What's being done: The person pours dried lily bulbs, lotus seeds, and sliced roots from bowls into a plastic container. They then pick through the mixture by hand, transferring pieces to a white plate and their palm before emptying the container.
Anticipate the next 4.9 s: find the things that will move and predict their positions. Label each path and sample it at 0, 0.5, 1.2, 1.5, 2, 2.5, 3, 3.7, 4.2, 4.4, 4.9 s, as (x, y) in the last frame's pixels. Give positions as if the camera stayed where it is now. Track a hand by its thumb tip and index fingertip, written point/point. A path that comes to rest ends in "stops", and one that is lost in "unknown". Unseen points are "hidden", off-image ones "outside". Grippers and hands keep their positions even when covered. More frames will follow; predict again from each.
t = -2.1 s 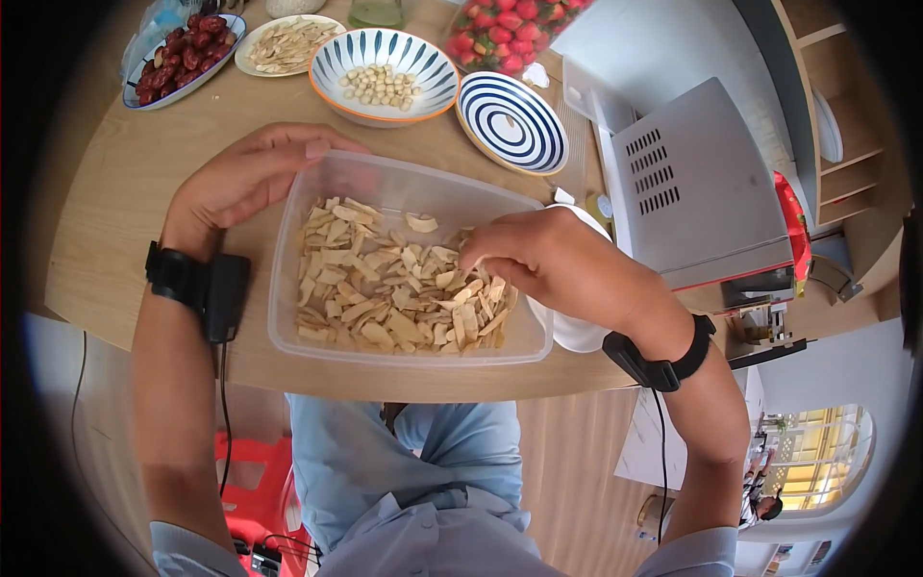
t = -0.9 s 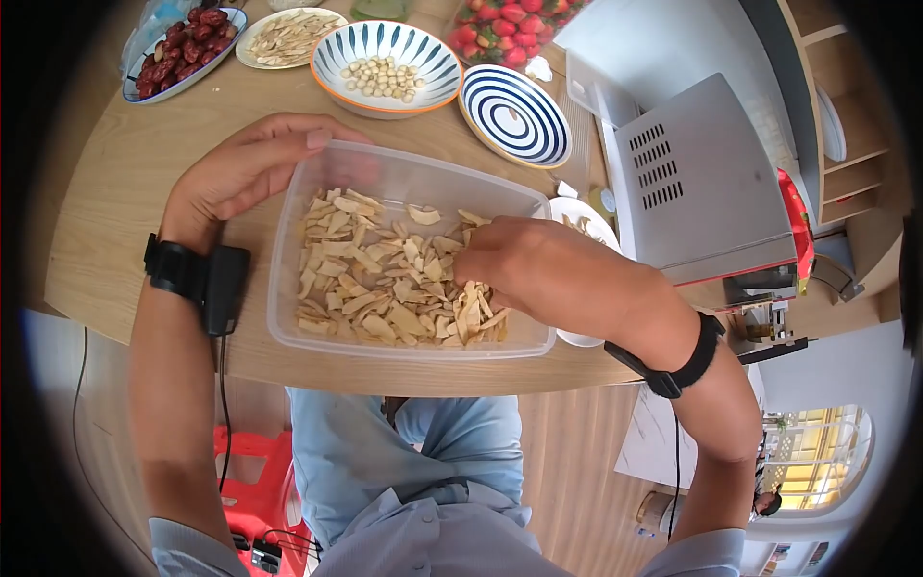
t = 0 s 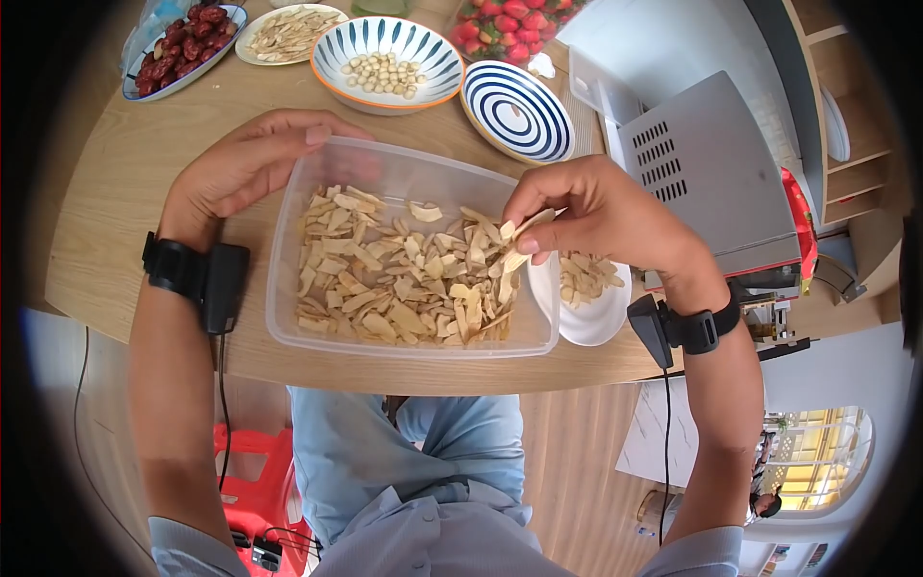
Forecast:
first pinch of dried root slices: (522, 237) (570, 199) (597, 225) (599, 227) (600, 231) (604, 242) hidden hidden hidden hidden hidden
tiny root scrap: hidden hidden hidden hidden hidden hidden hidden hidden (614, 163) (573, 110) hidden
right hand: (520, 246)/(512, 233) (576, 202)/(568, 183) (601, 230)/(598, 226) (603, 233)/(600, 230) (603, 242)/(601, 236) (615, 237)/(606, 236) (589, 251)/(587, 244) (585, 241)/(591, 238) (616, 174)/(614, 171) (575, 120)/(573, 118) (527, 86)/(527, 88)

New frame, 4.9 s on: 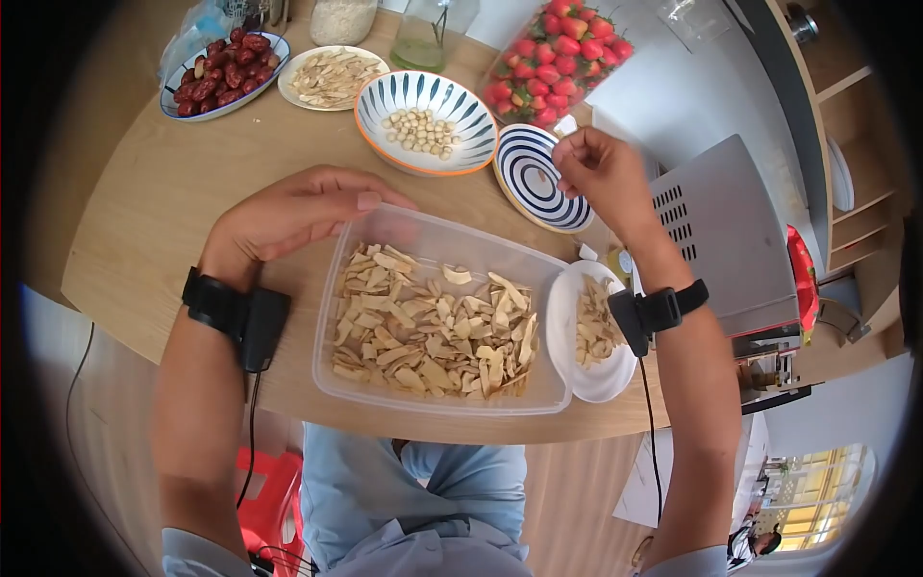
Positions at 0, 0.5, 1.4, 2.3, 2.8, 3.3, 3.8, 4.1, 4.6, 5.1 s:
second pinch of dried root slices: hidden hidden hidden hidden hidden (493, 319) (508, 312) (516, 320) (586, 301) (618, 312)
right hand: (557, 159)/(556, 160) (532, 359)/(494, 310) (520, 333)/(494, 319) (513, 346)/(502, 323) (516, 335)/(477, 308) (517, 333)/(479, 311) (507, 323)/(486, 312) (515, 318)/(488, 310) (585, 303)/(564, 294) (615, 320)/(607, 308)

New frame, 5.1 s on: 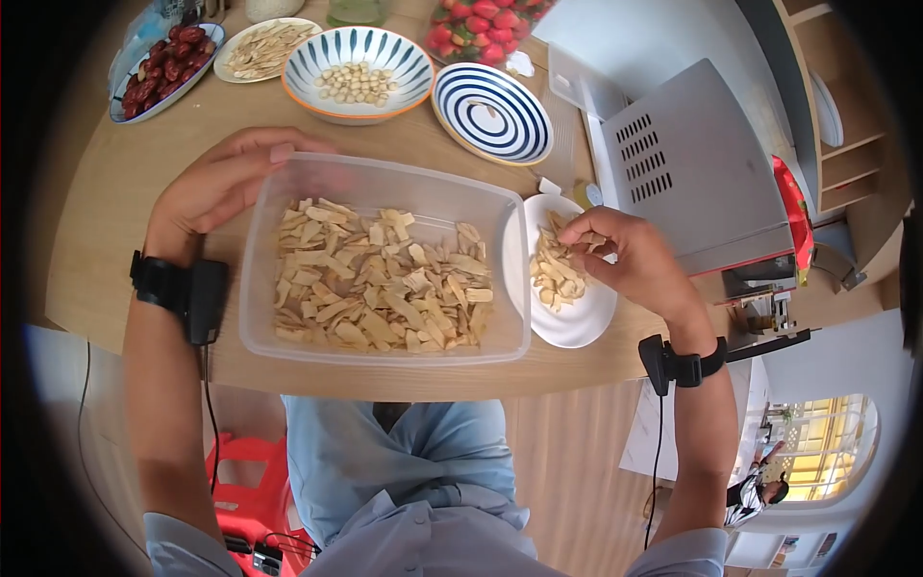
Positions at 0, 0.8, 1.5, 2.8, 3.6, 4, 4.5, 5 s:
clear plastic container: (385, 260) (381, 259) (369, 261) hidden (366, 263) (367, 263) (375, 260) (389, 261)
third pinch of dried root slices: hidden hidden hidden (435, 285) (453, 262) (454, 260) (550, 225) (584, 253)
right hand: (581, 254)/(569, 241) (527, 279)/(495, 248) (449, 296)/(413, 282) (442, 293)/(429, 277) (451, 265)/(435, 253) (452, 264)/(437, 251) (550, 219)/(543, 208) (584, 253)/(582, 243)

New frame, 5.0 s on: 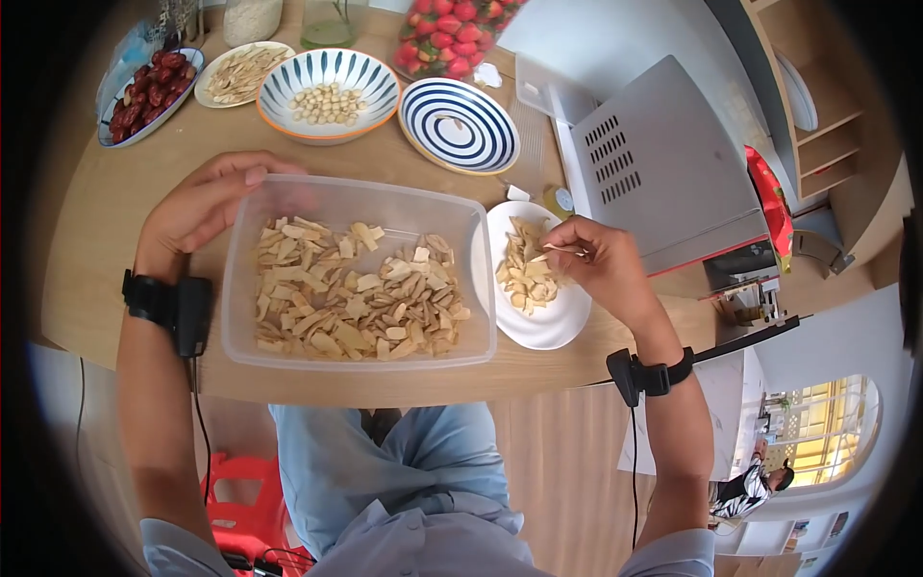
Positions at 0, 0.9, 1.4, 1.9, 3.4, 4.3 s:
clear plastic container: (359, 273) (362, 274) (356, 270) (344, 273) (337, 276) (353, 271)
third pinch of dried root slices: (552, 255) (560, 275) hidden hidden hidden hidden
fourth pinch of dried root slices: hidden hidden hidden hidden (403, 282) (547, 235)
right hand: (552, 255)/(549, 246) (583, 267)/(578, 252) (449, 308)/(391, 268) (436, 284)/(412, 275) (416, 286)/(401, 272) (546, 240)/(545, 237)

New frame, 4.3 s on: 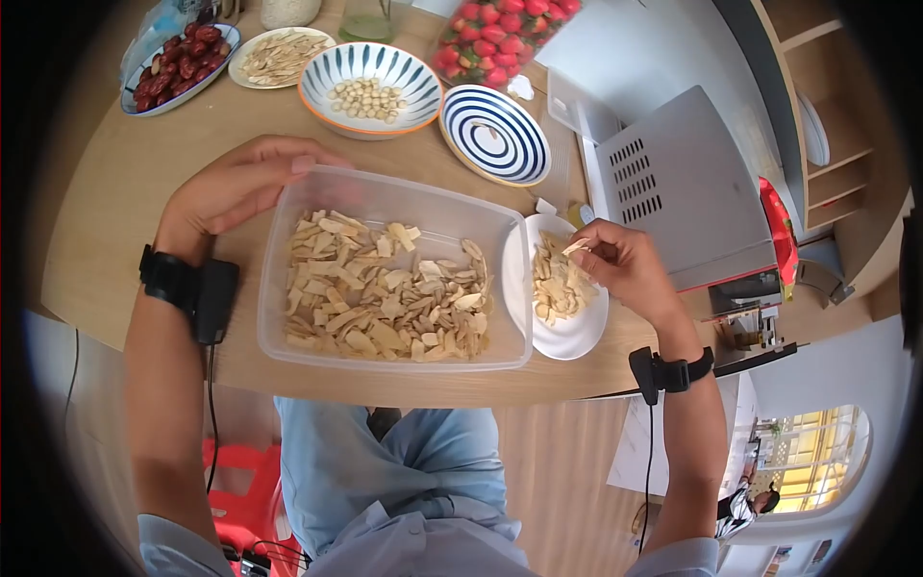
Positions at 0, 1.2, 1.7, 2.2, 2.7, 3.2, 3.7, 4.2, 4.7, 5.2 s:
clear plastic container: (395, 270) (401, 274) (402, 275) (401, 273) (386, 273) stops
fourth pinch of dried root slices: (575, 250) (578, 268) hidden hidden hidden hidden hidden hidden hidden hidden
handful of dried root slices: hidden hidden hidden hidden hidden hidden (319, 283) (361, 264) (390, 257) (436, 258)
right hand: (575, 255)/(574, 251) (589, 267)/(583, 269) (596, 276)/(590, 265) (608, 262)/(603, 242) (366, 296)/(324, 216) (321, 311)/(310, 222) (332, 317)/(301, 272) (362, 293)/(346, 266) (394, 288)/(378, 268) (436, 283)/(419, 261)

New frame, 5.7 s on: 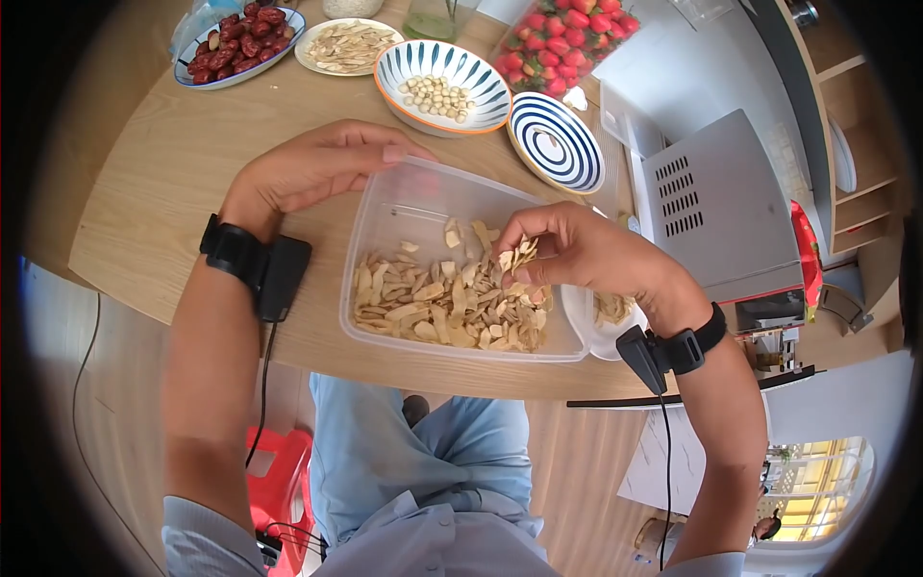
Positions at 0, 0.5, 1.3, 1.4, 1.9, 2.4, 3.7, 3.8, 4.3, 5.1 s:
handful of dried root slices: (519, 255) (528, 248) (644, 259) (645, 265) (640, 279) (635, 278) (626, 285) (626, 285) (626, 285) hidden
right hand: (516, 276)/(499, 260) (522, 270)/(511, 256) (631, 272)/(626, 259) (631, 279)/(625, 266) (632, 272)/(618, 265) (636, 279)/(620, 265) (623, 301)/(612, 284) (629, 303)/(618, 285) (671, 306)/(667, 291) (532, 306)/(474, 262)

